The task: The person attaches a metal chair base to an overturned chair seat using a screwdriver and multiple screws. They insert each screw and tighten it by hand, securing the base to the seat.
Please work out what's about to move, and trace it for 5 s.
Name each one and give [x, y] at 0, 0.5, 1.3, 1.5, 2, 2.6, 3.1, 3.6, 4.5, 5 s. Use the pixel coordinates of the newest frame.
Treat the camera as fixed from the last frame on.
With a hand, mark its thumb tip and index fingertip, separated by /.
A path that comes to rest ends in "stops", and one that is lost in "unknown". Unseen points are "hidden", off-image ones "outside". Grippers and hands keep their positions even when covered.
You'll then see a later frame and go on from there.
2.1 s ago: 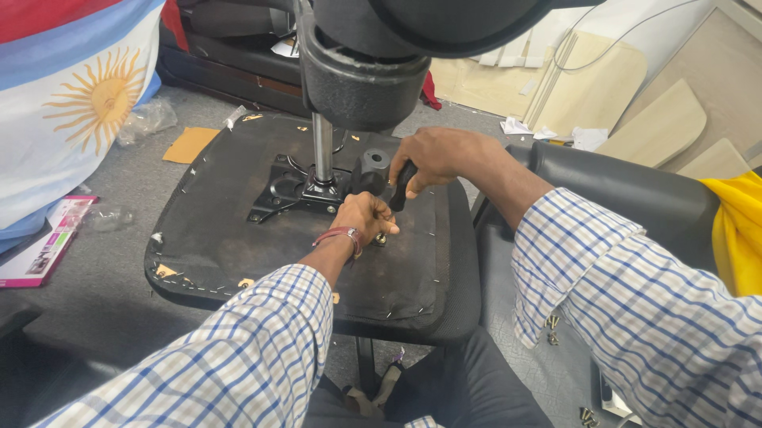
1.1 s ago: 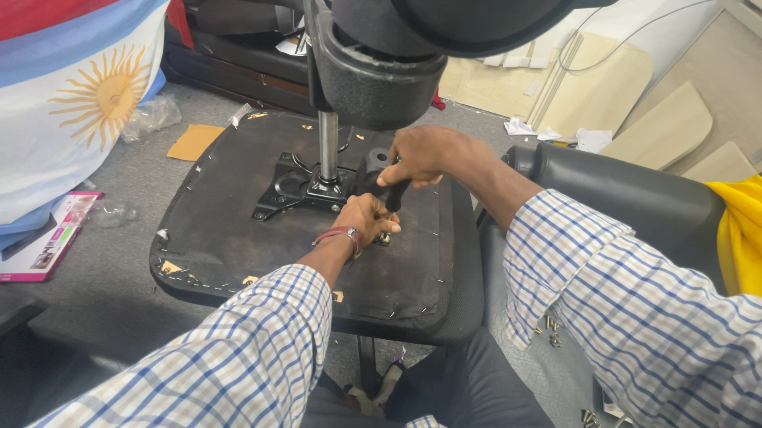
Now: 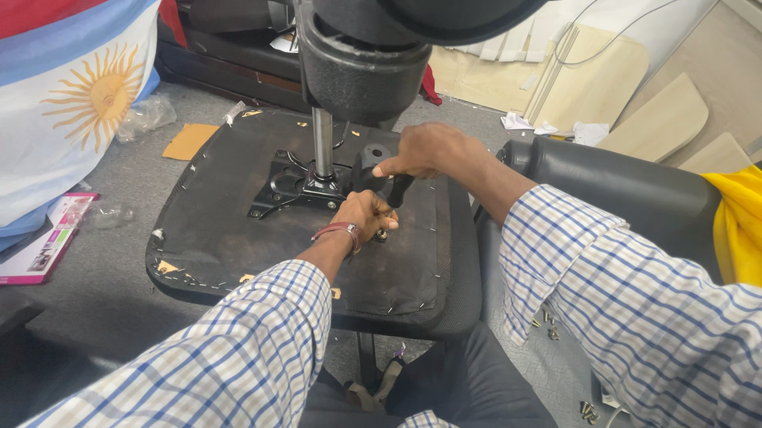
left hand: [394, 225]/[393, 219] [395, 226]/[390, 225] [396, 226]/[395, 218] [397, 224]/[395, 216] [396, 224]/[387, 219] [395, 224]/[389, 218] [395, 224]/[383, 231] [395, 223]/[391, 222] [394, 224]/[387, 227] [394, 224]/[393, 218]
right hand: [373, 174]/[427, 178] [397, 194]/[397, 177] [380, 180]/[424, 186] [397, 189]/[432, 179] [405, 201]/[386, 184] [387, 182]/[425, 177] [404, 199]/[385, 186] [368, 145]/[420, 177] [405, 191]/[388, 177] [368, 145]/[423, 170]

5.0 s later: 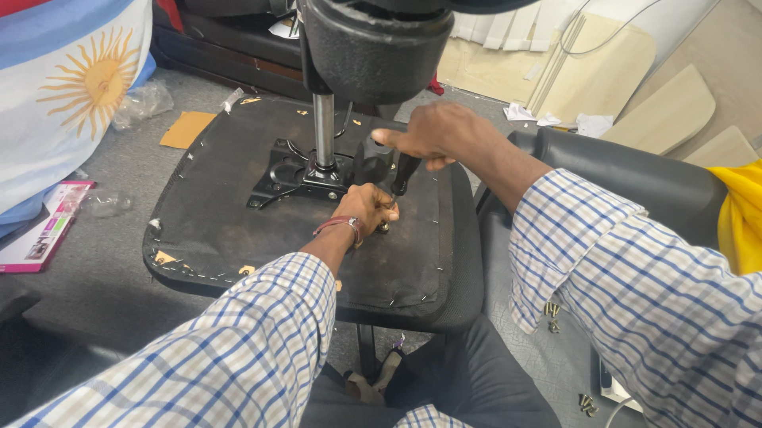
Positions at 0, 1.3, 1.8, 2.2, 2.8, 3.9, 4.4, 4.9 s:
right hand: [370, 136]/[427, 163] [372, 143]/[425, 158] [415, 164]/[396, 169] [374, 174]/[381, 136] [397, 181]/[401, 163] [381, 174]/[417, 176] [408, 185]/[385, 175] [360, 145]/[420, 161]

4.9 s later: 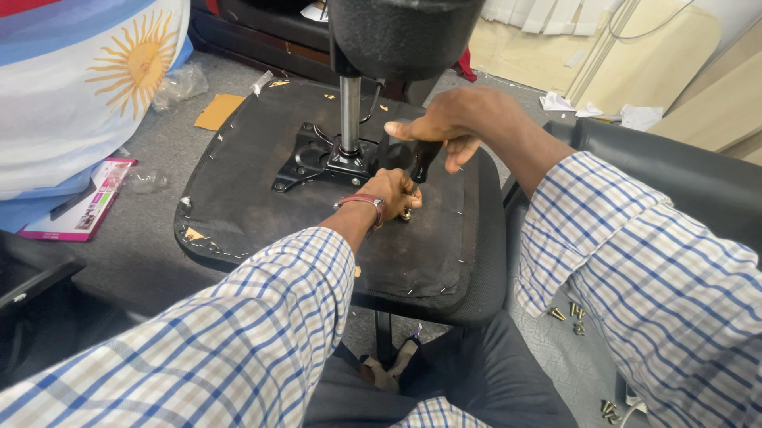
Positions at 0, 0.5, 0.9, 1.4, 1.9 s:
right hand: [387, 127]/[448, 145] [432, 170]/[416, 156] [413, 170]/[408, 132] [414, 162]/[444, 160] [435, 169]/[413, 158]

